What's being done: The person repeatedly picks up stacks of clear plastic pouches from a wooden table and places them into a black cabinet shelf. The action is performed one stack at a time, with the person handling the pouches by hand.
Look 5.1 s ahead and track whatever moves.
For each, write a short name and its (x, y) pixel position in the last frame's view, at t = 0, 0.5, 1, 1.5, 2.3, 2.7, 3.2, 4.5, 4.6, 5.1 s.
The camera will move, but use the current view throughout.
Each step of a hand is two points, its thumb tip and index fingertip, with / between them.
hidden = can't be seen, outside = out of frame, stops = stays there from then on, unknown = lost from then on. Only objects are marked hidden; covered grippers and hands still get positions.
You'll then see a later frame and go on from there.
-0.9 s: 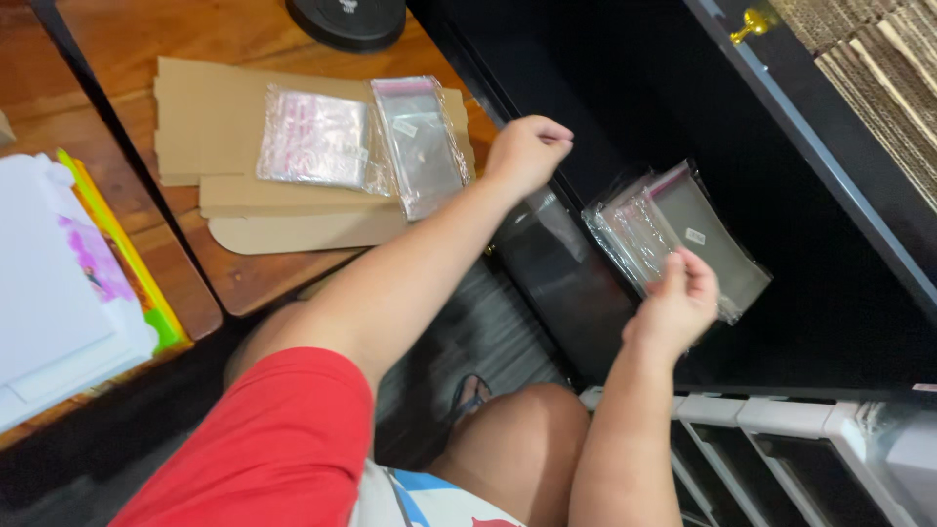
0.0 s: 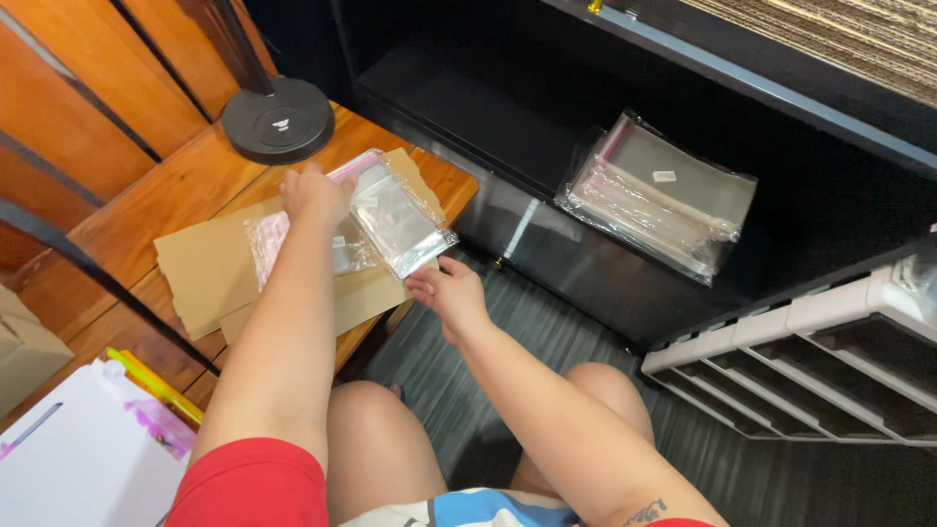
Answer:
long pack of clear plastic pouches: (392, 214) (393, 213) (394, 211) (391, 210) (601, 167) (671, 181) (671, 193) (655, 210) stops
left hand: (354, 181)/(320, 171) (349, 187)/(330, 171) (350, 197)/(329, 180) (325, 183)/(324, 170) (522, 170)/(516, 153) (600, 163)/(598, 145) (610, 161)/(610, 146) (472, 168)/(459, 150) (420, 168)/(401, 148) (282, 272)/(248, 266)
right hand: (419, 269)/(443, 262) (418, 271)/(444, 255) (415, 269)/(450, 251) (417, 272)/(453, 248) (661, 224)/(671, 208) (738, 223)/(751, 215) (740, 225)/(750, 216) (640, 197)/(651, 185) (592, 190)/(597, 179) (367, 255)/(379, 235)

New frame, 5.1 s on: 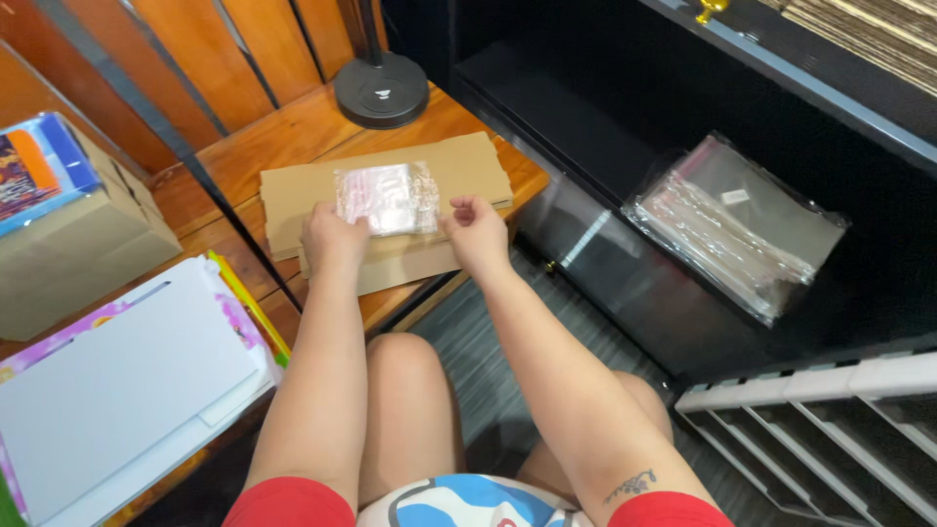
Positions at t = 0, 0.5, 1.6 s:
small pack of pink-striped plastic pouches: (387, 199) (382, 203) (642, 156)
left hand: (362, 220)/(336, 209) (351, 229)/(340, 227) (587, 165)/(592, 152)
right hand: (439, 219)/(454, 204) (426, 224)/(435, 212) (674, 211)/(685, 199)

